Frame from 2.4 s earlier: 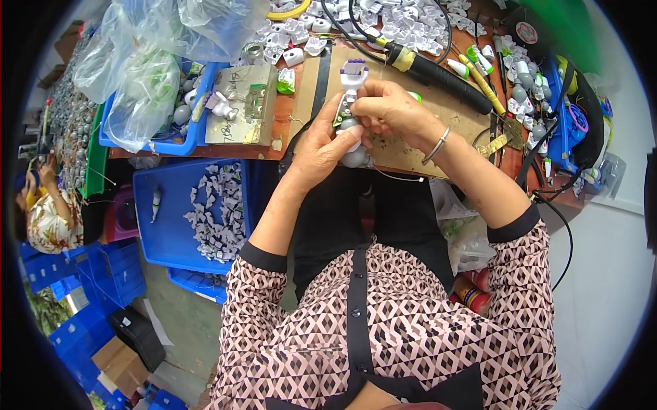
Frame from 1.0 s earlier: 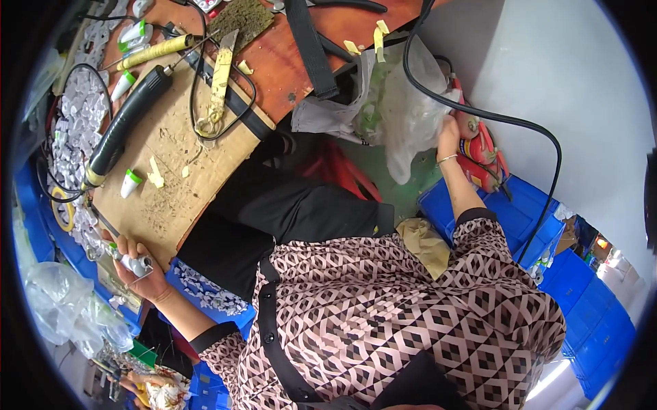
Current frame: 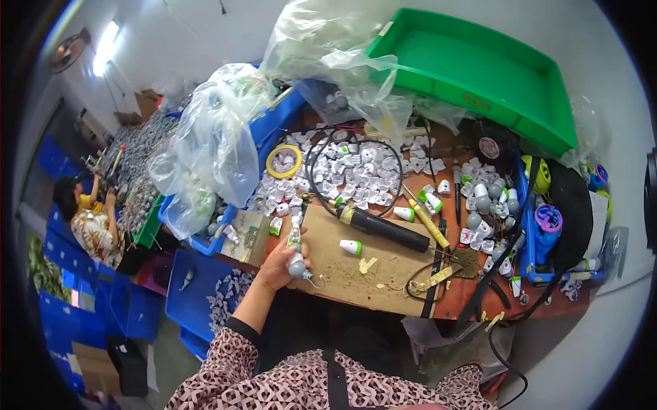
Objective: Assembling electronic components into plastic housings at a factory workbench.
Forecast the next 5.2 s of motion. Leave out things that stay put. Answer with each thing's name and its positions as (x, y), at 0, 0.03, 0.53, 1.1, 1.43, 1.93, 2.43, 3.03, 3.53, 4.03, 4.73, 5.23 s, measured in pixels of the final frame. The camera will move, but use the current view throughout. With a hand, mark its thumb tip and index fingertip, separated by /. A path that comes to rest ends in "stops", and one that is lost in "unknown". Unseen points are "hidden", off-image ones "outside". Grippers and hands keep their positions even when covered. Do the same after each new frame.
white and green plastic cover: hidden hidden hidden hidden hidden hidden (324, 245) hidden hidden (312, 252) stops
left hand: (292, 247)/(303, 229) (293, 246)/(304, 228) (297, 248)/(311, 232) (298, 247)/(313, 228) (298, 248)/(312, 229) (300, 247)/(315, 227) (286, 255)/(298, 232) (301, 264)/(309, 236) (300, 258)/(300, 231) (296, 261)/(301, 235) (298, 264)/(309, 242) (304, 264)/(314, 250)
right hand: (419, 170)/(419, 163) (418, 171)/(418, 164) (408, 225)/(408, 218) (447, 329)/(448, 322) (452, 348)/(452, 340) (465, 377)/(467, 368) (326, 251)/(327, 238) (299, 250)/(305, 255) (284, 251)/(291, 252) (220, 325)/(172, 401) (297, 239)/(297, 226) (295, 243)/(298, 228)

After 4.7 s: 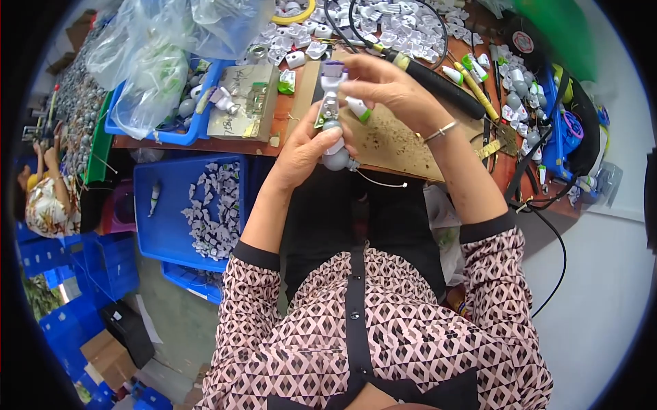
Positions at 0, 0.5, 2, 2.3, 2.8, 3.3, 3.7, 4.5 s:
white, green and grey toy robot arm: (331, 118) (335, 121) (330, 119) (329, 117) (340, 114) (343, 117) stops
white and green plastic cover: (358, 109) (358, 109) (358, 109) (346, 106) (341, 119) (338, 123) (336, 122) (331, 121)
left hand: (336, 128)/(341, 99) (344, 127)/(350, 109) (336, 128)/(339, 107) (339, 126)/(340, 106) (352, 133)/(343, 97) (360, 136)/(341, 95) stops
right hand: (347, 88)/(336, 73) (331, 98)/(326, 80) (351, 99)/(355, 87) (351, 103)/(358, 97) (349, 109)/(347, 104) (347, 112)/(352, 107) (346, 110)/(351, 107) (345, 108)/(338, 102)

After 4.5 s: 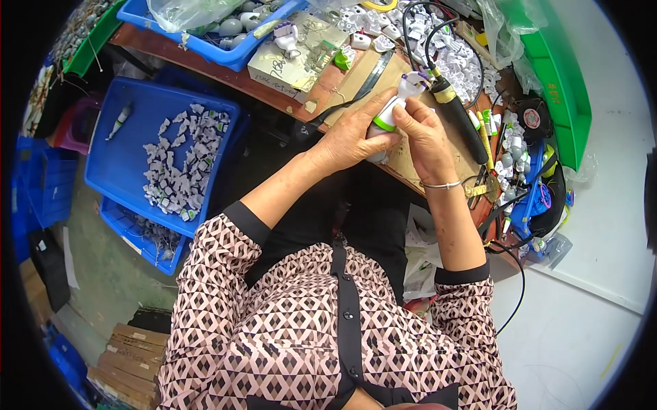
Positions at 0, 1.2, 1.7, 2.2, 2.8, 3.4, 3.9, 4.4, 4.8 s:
white, green and grey toy robot arm: (388, 117) (383, 138) (358, 135) (362, 131) (380, 143) (368, 139) (395, 150) stops
white and green plastic cover: hidden (439, 123) (427, 117) (419, 96) (424, 99) stops
white and green plastic cover: (389, 115) (413, 150) (406, 133) (409, 129) (416, 156) (419, 145) (442, 154) stops
left hand: (395, 140)/(394, 89) (394, 147)/(386, 132) (362, 105)/(375, 135) (374, 110)/(385, 124) (386, 150)/(377, 138) (369, 107)/(383, 131) (389, 135)/(393, 166) (394, 141)/(391, 168) (395, 147)/(392, 151)
right hand: (396, 109)/(385, 100) (399, 155)/(407, 142) (417, 127)/(428, 107) (413, 110)/(414, 97) (412, 151)/(397, 139) (395, 124)/(383, 105) (421, 136)/(400, 123) (423, 137)/(404, 127) (423, 144)/(405, 125)

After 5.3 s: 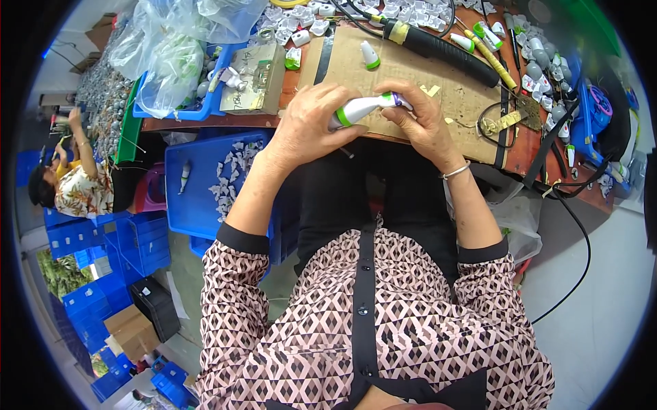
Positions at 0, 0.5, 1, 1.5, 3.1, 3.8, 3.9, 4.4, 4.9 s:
white, green and grey toy robot arm: (352, 111) (349, 117) (327, 131) (320, 125) (386, 82) (383, 89) (382, 88) stops
black electric screwdriver: (442, 52) (442, 52) (442, 52) (442, 52) (470, 4) outside outside outside outside
white and green plastic cover: (354, 111) (350, 116) (329, 122) (320, 109) (387, 82) (384, 88) (383, 88) stops
left hand: (359, 124)/(354, 98) (363, 123)/(352, 110) (335, 109)/(348, 129) (303, 98)/(331, 120) (388, 88)/(379, 73) (380, 98)/(380, 76) (379, 99)/(380, 76) stops
right hand: (382, 109)/(378, 88) (378, 117)/(372, 103) (349, 79)/(347, 85) (356, 90)/(356, 87) (549, 57)/outside outside outside outside (409, 18)/outside

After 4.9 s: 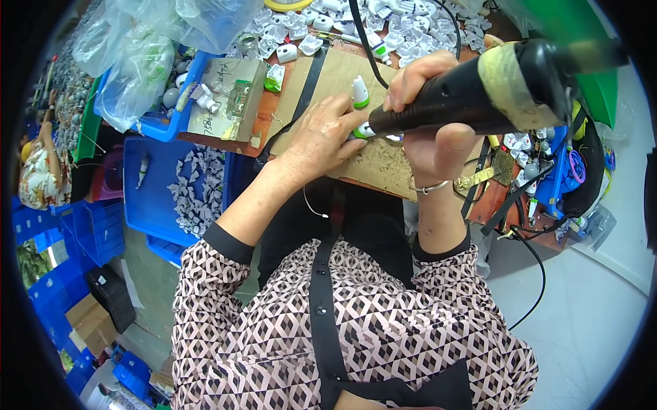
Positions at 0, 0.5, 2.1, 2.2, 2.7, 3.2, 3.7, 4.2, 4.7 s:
white, green and grey toy robot arm: (361, 130) (357, 132) (312, 146) (312, 145) (312, 140) (327, 143) (324, 146) (323, 151) (257, 143)
black electric screwdriver: (467, 95) (468, 82) (446, 109) stops
white and green plastic cover: (362, 130) (359, 132) (317, 130) (317, 129) (313, 139) (327, 143) (331, 134) (329, 139) (254, 143)
left hand: (358, 141)/(366, 115) (356, 142)/(364, 118) (303, 136)/(322, 131) (302, 135)/(320, 130) (327, 156)/(315, 123) (334, 160)/(324, 124) (305, 138)/(337, 135) (306, 142)/(340, 144) (269, 157)/(260, 130)
right hand: (446, 142)/(420, 63) (422, 124)/(424, 48) (336, 112)/(322, 107) (337, 113)/(322, 107) (352, 114)/(333, 117) (362, 113)/(344, 113) (360, 100)/(346, 92) (355, 100)/(344, 96) (319, 96)/(315, 107)

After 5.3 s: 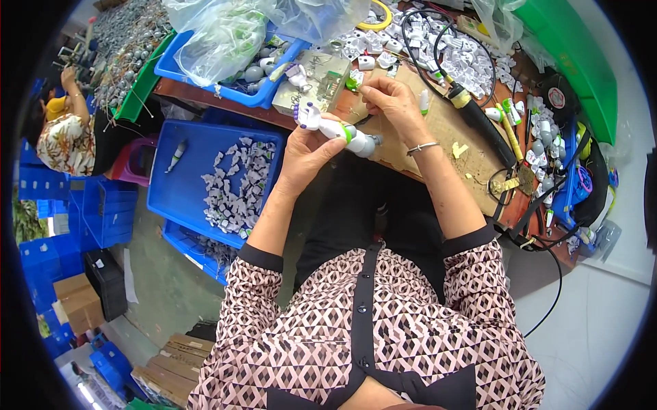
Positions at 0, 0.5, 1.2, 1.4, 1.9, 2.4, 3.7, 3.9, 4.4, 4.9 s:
white, green and grey toy robot arm: (340, 131) (316, 111) (319, 96) (319, 96) (327, 84) (359, 76) (332, 85) (331, 90) (334, 94) (433, 111)
white and green plastic cover: (337, 129) (309, 106) (314, 90) (314, 91) (322, 75) (356, 71) (330, 83) (326, 87) (331, 92) (431, 107)
left hand: (344, 142)/(341, 123) (313, 116)/(312, 96) (317, 96)/(317, 79) (317, 96)/(318, 79) (330, 71)/(325, 77) (312, 50)/(320, 58) (300, 54)/(313, 58) (293, 65)/(304, 62) (295, 64)/(309, 56) (374, 59)/(382, 50)
right hand: (362, 88)/(359, 90) (351, 82)/(349, 87) (346, 82)/(345, 90) (344, 82)/(345, 90) (344, 88)/(353, 78) (364, 97)/(365, 85) (345, 102)/(345, 68) (355, 76)/(359, 84) (352, 81)/(353, 94) (436, 138)/(445, 121)

